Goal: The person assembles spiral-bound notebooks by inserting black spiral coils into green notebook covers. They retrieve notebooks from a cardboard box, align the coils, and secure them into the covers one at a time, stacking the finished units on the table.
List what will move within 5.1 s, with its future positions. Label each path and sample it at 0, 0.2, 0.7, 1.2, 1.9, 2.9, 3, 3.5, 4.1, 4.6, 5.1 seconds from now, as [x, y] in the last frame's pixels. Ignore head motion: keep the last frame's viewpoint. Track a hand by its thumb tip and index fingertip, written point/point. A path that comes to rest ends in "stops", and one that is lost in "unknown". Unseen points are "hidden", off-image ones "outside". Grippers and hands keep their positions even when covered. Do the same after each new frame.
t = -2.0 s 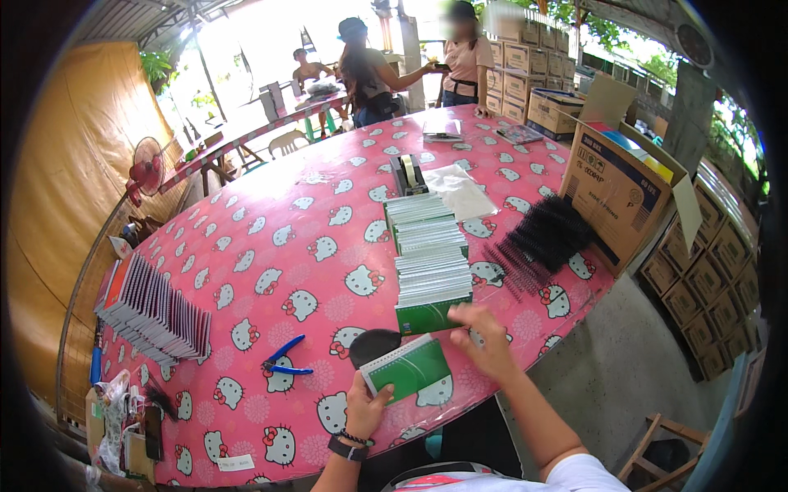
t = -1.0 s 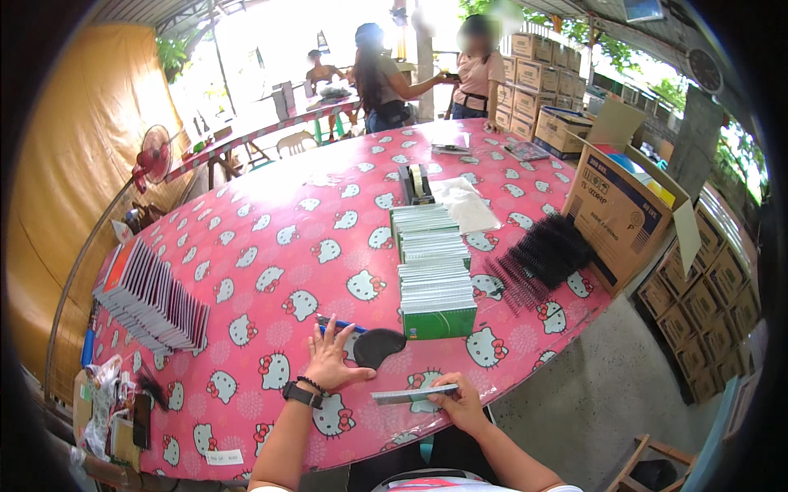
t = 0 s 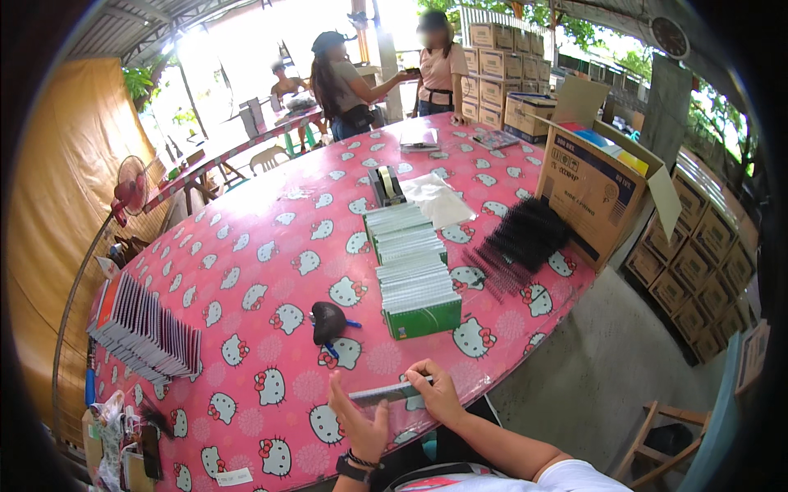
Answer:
green notebook: [388, 394] [395, 397] [370, 397] [366, 398] [359, 395] [358, 394] [359, 395] [366, 398] [365, 400] [366, 406] [372, 410]
black rubber pad: [327, 321] [327, 321] [327, 321] [327, 321] [327, 321] [327, 321] [327, 321] [325, 319] [461, 361] [454, 358] [412, 394]
black spiral coil: hidden hidden [477, 255] [428, 354] [412, 378] [410, 386] [409, 386] [415, 398] [426, 399] [419, 402] [403, 416]
left hand: [382, 402]/[334, 376] [401, 399]/[407, 387] [374, 406]/[384, 391] [375, 397]/[373, 384] [377, 396]/[373, 387] [386, 395]/[382, 381] [395, 397]/[390, 384] [403, 397]/[396, 386] [399, 401]/[394, 389] [380, 413]/[368, 403] [389, 418]/[378, 405]
right hand: [410, 374]/[407, 378] [445, 331]/[439, 341] [481, 255]/[484, 246] [416, 361]/[404, 345] [405, 385]/[398, 376] [402, 388]/[389, 364] [403, 393]/[388, 372] [337, 323]/[317, 310] [469, 357]/[470, 330] [454, 383]/[443, 360] [413, 406]/[403, 394]

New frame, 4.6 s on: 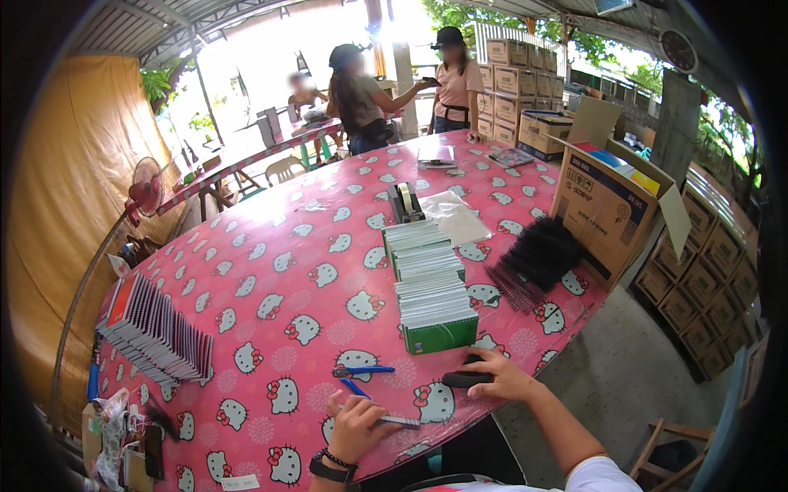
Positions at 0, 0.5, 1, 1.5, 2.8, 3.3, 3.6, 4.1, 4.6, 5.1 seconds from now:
green notebook: [380, 418] [387, 423] [393, 424] [392, 424] [399, 401] [393, 409] [396, 413] [403, 431] [278, 405] [278, 405]
green notebook: [442, 335] [442, 335] [442, 335] [442, 335] [442, 335] [442, 335] [442, 335] [442, 335] [435, 336] [384, 407]
black rubber pad: [469, 374] [426, 408] [417, 404] [401, 403] [439, 383] stops
black spiral coil: [433, 416] [417, 429] [405, 427] [396, 424] [396, 391] [390, 397] [396, 401] hidden hidden hidden
left hand: [394, 426]/[383, 415] [403, 430]/[393, 418] [401, 424]/[366, 391] [391, 426]/[365, 412] [381, 396]/[377, 386] [380, 401]/[378, 392] [381, 405]/[379, 395] [383, 409]/[379, 405] [253, 419]/[240, 414] [386, 414]/[364, 390]
right hand: [468, 398]/[458, 376] [428, 420]/[418, 408] [420, 410]/[410, 403] [403, 412]/[389, 405] [401, 401]/[398, 383] [389, 401]/[384, 384] [390, 404]/[388, 389] [384, 410]/[395, 400] [440, 341]/[440, 322] [403, 410]/[401, 397]

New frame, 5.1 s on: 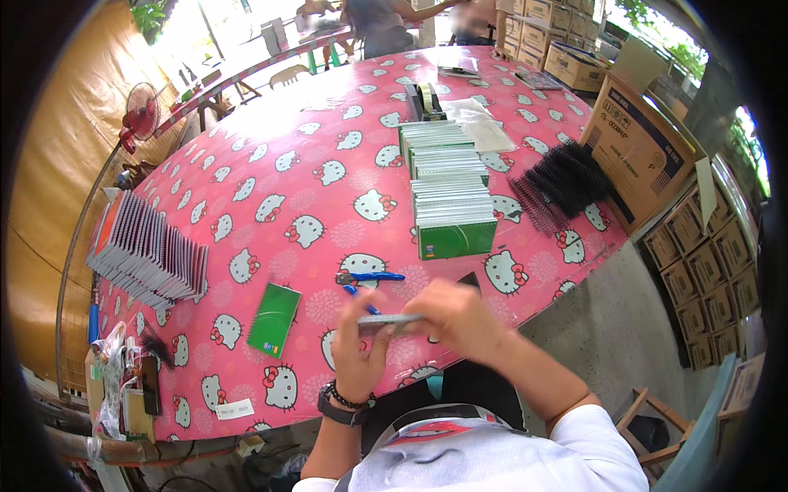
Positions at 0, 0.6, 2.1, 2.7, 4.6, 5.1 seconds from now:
green notebook: [392, 322] [342, 361] [383, 320] stops
black rubber pad: [468, 284] [350, 290] [365, 223] [365, 223] [354, 236] [483, 287]
blue-handled cutting pliers: [363, 284] [361, 303] [361, 223] stops
black spiral coil: hidden hidden [528, 194] [533, 175] [435, 336] [455, 328]
left hand: [392, 330]/[370, 301] [325, 367]/[308, 354] [394, 322]/[407, 311] [401, 330]/[410, 319] [432, 338]/[426, 328] [424, 340]/[418, 324]
right hand: [413, 327]/[412, 311] [362, 313]/[345, 285] [519, 198]/[526, 195] [541, 174]/[546, 157] [379, 250]/[371, 240] [475, 316]/[479, 288]

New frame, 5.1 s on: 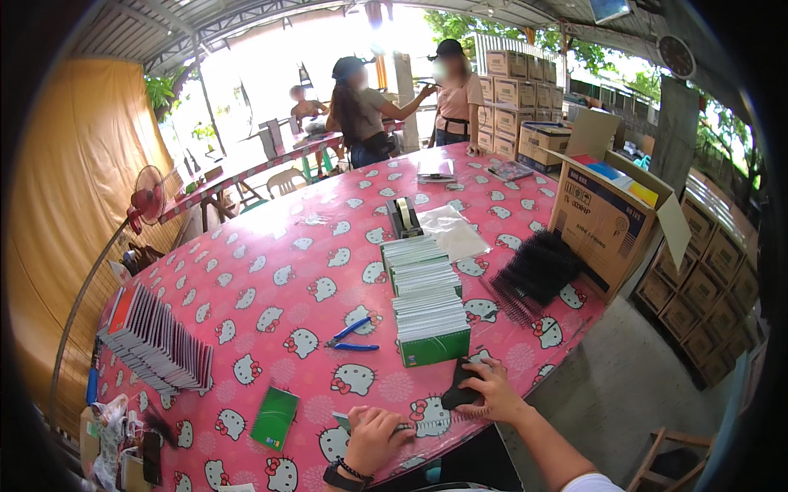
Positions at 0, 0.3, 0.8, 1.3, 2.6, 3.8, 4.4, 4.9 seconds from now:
black rubber pad: [463, 385] [454, 396] [424, 426] [415, 414] [396, 419] [390, 388] [385, 396] [385, 396]
black spiral coil: [441, 422] [437, 432] [421, 437] [403, 431] [396, 431] [386, 411] [364, 425] hidden
left hand: [412, 435]/[405, 422] [405, 440]/[396, 433] [399, 438]/[391, 430] [397, 433]/[367, 400] [387, 433]/[363, 418] [371, 416]/[357, 409] [370, 427]/[361, 422] [339, 418]/[333, 409]
right hand: [461, 410]/[462, 385] [457, 414]/[445, 390] [434, 424]/[414, 422] [417, 422]/[404, 417] [393, 423]/[381, 416] [392, 398]/[388, 379] [359, 431]/[369, 416] [356, 411]/[355, 404]

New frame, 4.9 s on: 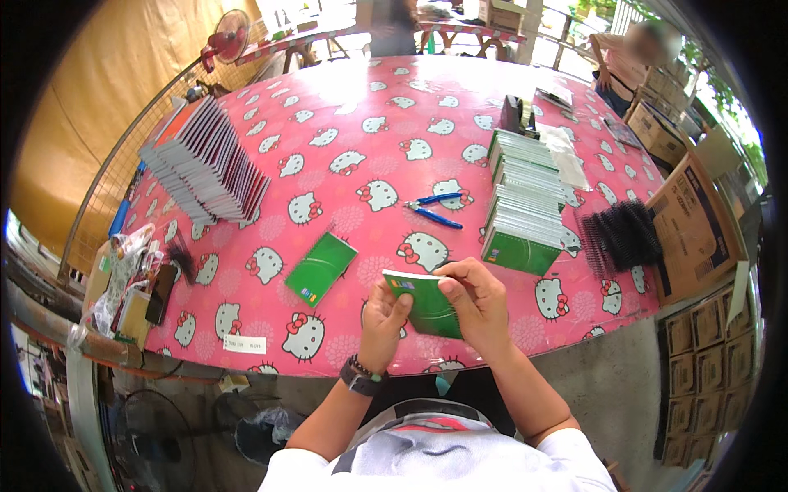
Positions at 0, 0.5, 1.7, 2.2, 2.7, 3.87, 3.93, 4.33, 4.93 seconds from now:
green notebook: [427, 304] [333, 263] [320, 259] stops
green notebook: [520, 253] [519, 253] [448, 317] [442, 316] [447, 314] [431, 334] [424, 325] stops
black rubber pad: [449, 282] [449, 282] [449, 282] [449, 282] [449, 282] [456, 298] [450, 288] [479, 309] [483, 307]
black spiral coil: hidden hidden [585, 232] [589, 234] [579, 286] [505, 354] [508, 344] [488, 341] [479, 345]
left hand: [405, 287]/[399, 274] [358, 277]/[335, 240] [447, 325]/[466, 312] [449, 322]/[460, 311] [456, 320]/[466, 310] [478, 338]/[480, 323] [475, 342]/[476, 327] [466, 344]/[465, 332] [467, 346]/[469, 332]
right hand: [436, 284]/[434, 276] [526, 246]/[532, 232] [573, 219]/[575, 215] [578, 215]/[575, 209] [564, 285]/[573, 270] [494, 313]/[481, 294] [480, 301]/[465, 281] [483, 299]/[491, 281] [470, 326]/[497, 296]

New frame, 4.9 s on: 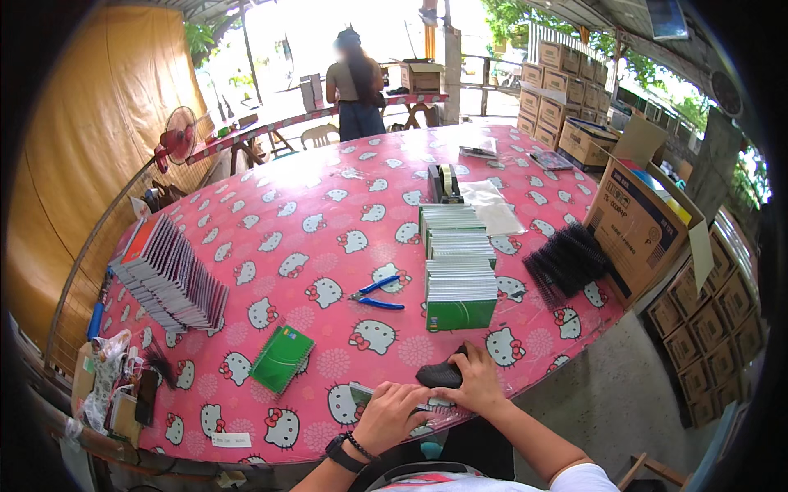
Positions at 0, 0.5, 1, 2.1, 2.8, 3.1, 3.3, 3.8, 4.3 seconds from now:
black rubber pad: [443, 371] [440, 392] [440, 396] [423, 384] [407, 387] [405, 381] [395, 382] [399, 363] [402, 350]
black spiral coil: [443, 407] [438, 411] [442, 410] [425, 400] [408, 407] [405, 404] [403, 404] [405, 399] [398, 380]
left hand: [429, 412]/[427, 399] [412, 413]/[403, 403] [412, 406]/[401, 396] [397, 405]/[370, 375] [396, 410]/[372, 393] [396, 411]/[373, 395] [397, 408]/[373, 394] [399, 404]/[373, 390] [395, 387]/[387, 381]
right hand: [433, 393]/[452, 360] [455, 401]/[438, 394] [461, 395]/[435, 390] [445, 391]/[422, 388] [422, 395]/[408, 390] [418, 391]/[402, 387] [413, 395]/[397, 388] [402, 378]/[400, 354] [392, 386]/[392, 373]

